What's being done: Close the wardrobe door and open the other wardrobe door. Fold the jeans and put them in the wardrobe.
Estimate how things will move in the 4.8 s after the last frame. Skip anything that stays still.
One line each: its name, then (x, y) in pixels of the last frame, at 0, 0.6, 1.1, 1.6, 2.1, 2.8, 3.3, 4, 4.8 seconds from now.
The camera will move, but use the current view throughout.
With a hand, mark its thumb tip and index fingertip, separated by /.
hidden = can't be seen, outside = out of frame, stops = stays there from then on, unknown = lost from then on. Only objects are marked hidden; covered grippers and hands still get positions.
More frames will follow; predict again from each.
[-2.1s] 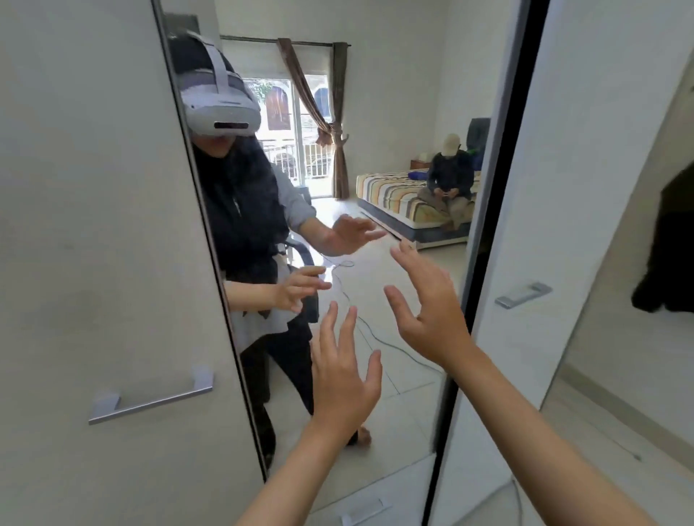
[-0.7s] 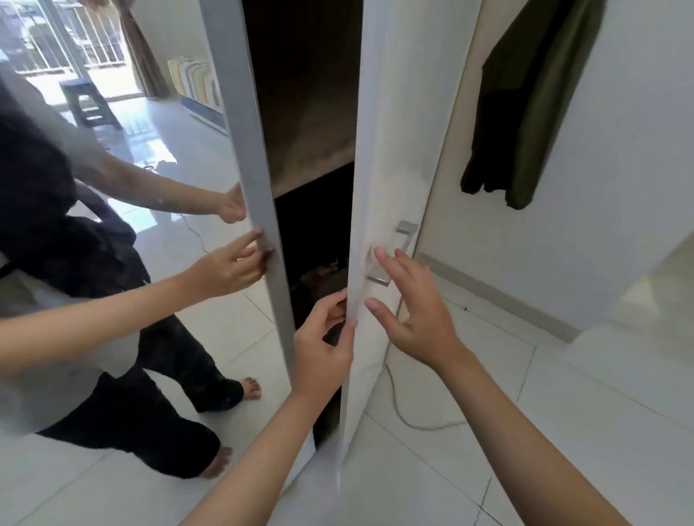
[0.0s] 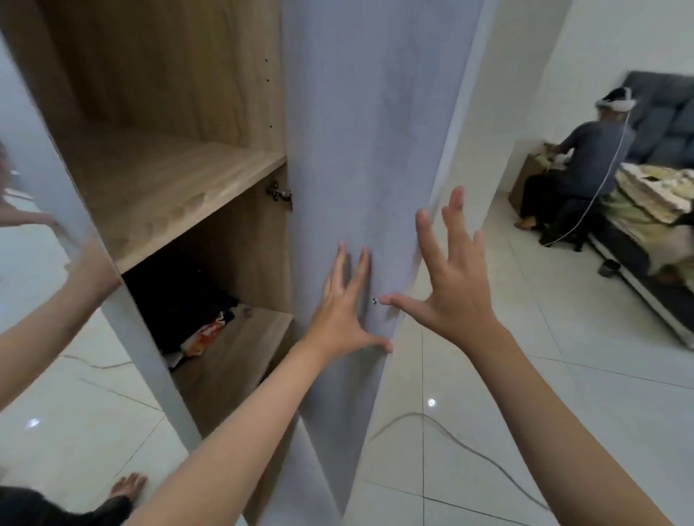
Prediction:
white wardrobe door with metal handle: (363, 206) (426, 153) (407, 138) (380, 134) (383, 132) hidden hidden hidden hidden
left hand: (401, 345)/(365, 246) (456, 279)/(435, 204) (433, 243)/(428, 185) (412, 230)/(419, 180) (482, 247)/(475, 213) outside unknown
right hand: (378, 292)/(426, 205) (460, 252)/(501, 166) (462, 219)/(492, 146) (451, 202)/(480, 136) (504, 217)/(525, 189) unknown

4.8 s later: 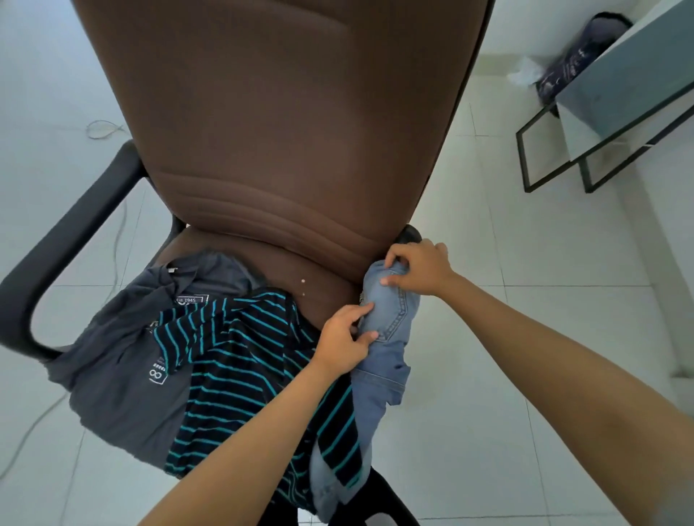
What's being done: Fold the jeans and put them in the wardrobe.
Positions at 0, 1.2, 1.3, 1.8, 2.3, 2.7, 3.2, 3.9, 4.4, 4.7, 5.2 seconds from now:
light blue jeans: (382, 352) (374, 367) (369, 377) (370, 418) (330, 422) (330, 413) (333, 428) (337, 516) outside hidden hidden
left hand: (376, 332)/(371, 302) (349, 311)/(341, 293) (346, 301)/(334, 277) (335, 268)/(317, 260) (327, 284)/(328, 263) (312, 287)/(312, 266) (329, 294)/(327, 273) (293, 318)/(316, 289) (244, 289)/(265, 237) (236, 282)/(268, 256) outside/(69, 156)
right hand: (379, 280)/(388, 268) (409, 291)/(372, 253) (414, 301)/(374, 256) (496, 326)/(455, 269) (395, 302)/(404, 276) (388, 293)/(334, 262) (356, 272)/(320, 254) (471, 117)/(380, 50) unknown

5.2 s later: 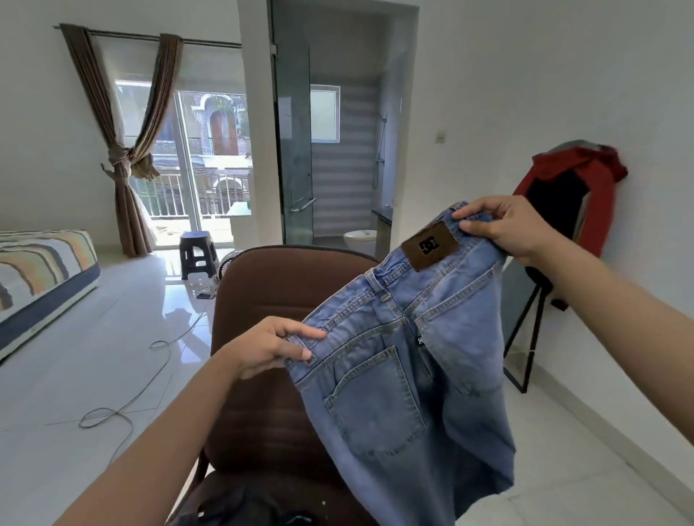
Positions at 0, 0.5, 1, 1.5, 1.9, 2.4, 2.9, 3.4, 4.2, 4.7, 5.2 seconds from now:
light blue jeans: (418, 374) (419, 384) (426, 378) (423, 357) (431, 319) (424, 273) (425, 265) (431, 296) (356, 294) (331, 308) (397, 307)
left hand: (316, 366)/(328, 342) (384, 281)/(387, 261) (403, 249)/(415, 253) (377, 284)/(374, 261) (369, 261)/(366, 236) (391, 150)/(398, 128) (364, 119)/(369, 95) (325, 193)/(361, 189) (348, 178)/(350, 125) (290, 172)/(284, 137) (309, 252)/(313, 218)
right hand: (458, 226)/(454, 220) (414, 289)/(401, 254) (408, 294)/(416, 254) (442, 249)/(457, 235) (463, 173)/(461, 166) (500, 165)/(519, 114) (469, 190)/(467, 164) (487, 105)/(486, 90) (425, 239)/(484, 199) (378, 208)/(360, 191) (397, 156)/(395, 137)

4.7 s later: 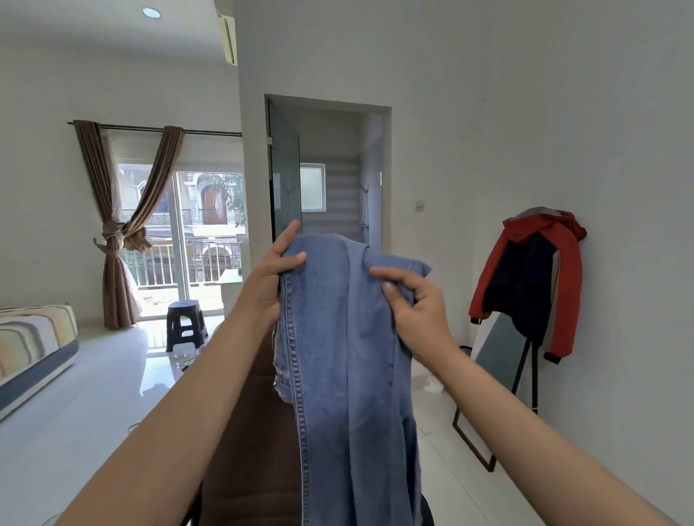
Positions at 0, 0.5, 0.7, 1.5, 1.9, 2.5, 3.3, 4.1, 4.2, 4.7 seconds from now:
light blue jeans: (349, 374) (408, 369) (403, 375) (337, 385) (339, 405) (325, 427) (343, 439) (319, 451) (319, 453) (320, 457)
left hand: (309, 256)/(302, 227) (333, 325)/(329, 293) (359, 327)/(352, 299) (328, 272)/(328, 240) (301, 289)/(306, 269) (302, 311)/(302, 294) (301, 332)/(300, 316) (296, 341)/(296, 325) (294, 342)/(294, 327) (275, 349)/(274, 333)
right hand: (385, 283)/(372, 271) (397, 240)/(394, 226) (395, 245)/(399, 230) (407, 317)/(422, 272) (380, 291)/(379, 285) (373, 330)/(378, 329) (386, 332)/(391, 330) (363, 359)/(372, 357) (365, 361)/(370, 360) (387, 344)/(371, 353)

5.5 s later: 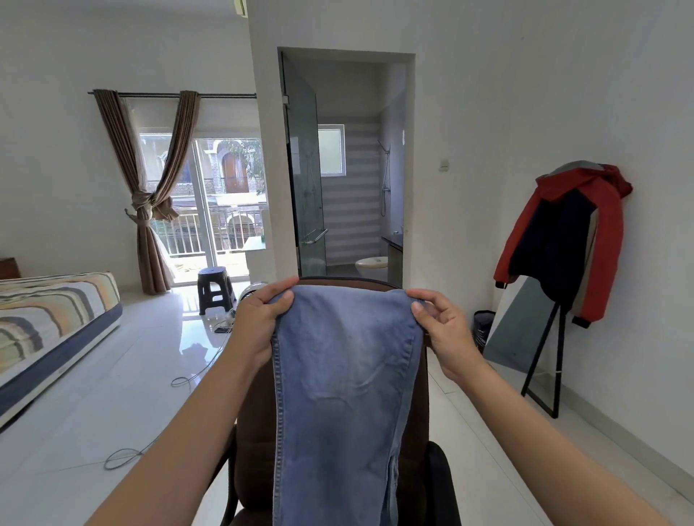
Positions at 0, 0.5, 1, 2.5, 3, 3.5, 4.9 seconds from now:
light blue jeans: (344, 401) (355, 382) (401, 390) (390, 362) (378, 358) (357, 337) (390, 328)
left hand: (294, 293)/(297, 275) (284, 271)/(273, 248) (334, 312)/(325, 286) (328, 248)/(316, 231) (323, 252)/(314, 224) (300, 234)/(292, 204) (328, 286)/(345, 276)
right hand: (408, 307)/(405, 290) (386, 263)/(383, 245) (397, 260)/(412, 233) (440, 239)/(445, 229) (424, 253)/(435, 227) (399, 265)/(425, 209) (420, 173)/(444, 137)

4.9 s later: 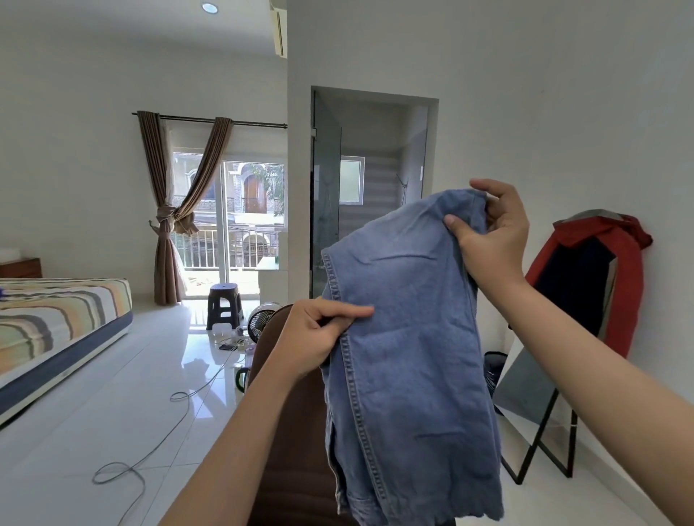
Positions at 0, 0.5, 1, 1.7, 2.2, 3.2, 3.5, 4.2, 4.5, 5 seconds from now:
light blue jeans: (410, 363) (399, 356) (388, 344) (391, 372) (413, 386) (407, 392) (387, 368) (376, 408) (356, 448) (339, 482)
left hand: (351, 316)/(370, 308) (381, 280)/(382, 231) (371, 252)/(372, 202) (340, 254)/(334, 216) (342, 269)/(334, 241) (364, 341)/(363, 293) (354, 316)/(352, 275) (320, 336)/(324, 292) (300, 355)/(302, 313) (283, 385)/(286, 350)
right hand: (448, 216)/(473, 185) (469, 250)/(494, 215) (420, 387)/(462, 313) (418, 357)/(419, 313) (435, 328)/(434, 280) (444, 331)/(447, 297) (431, 338)/(440, 300) (426, 349)/(453, 307) (412, 365)/(469, 319) (382, 398)/(396, 345)

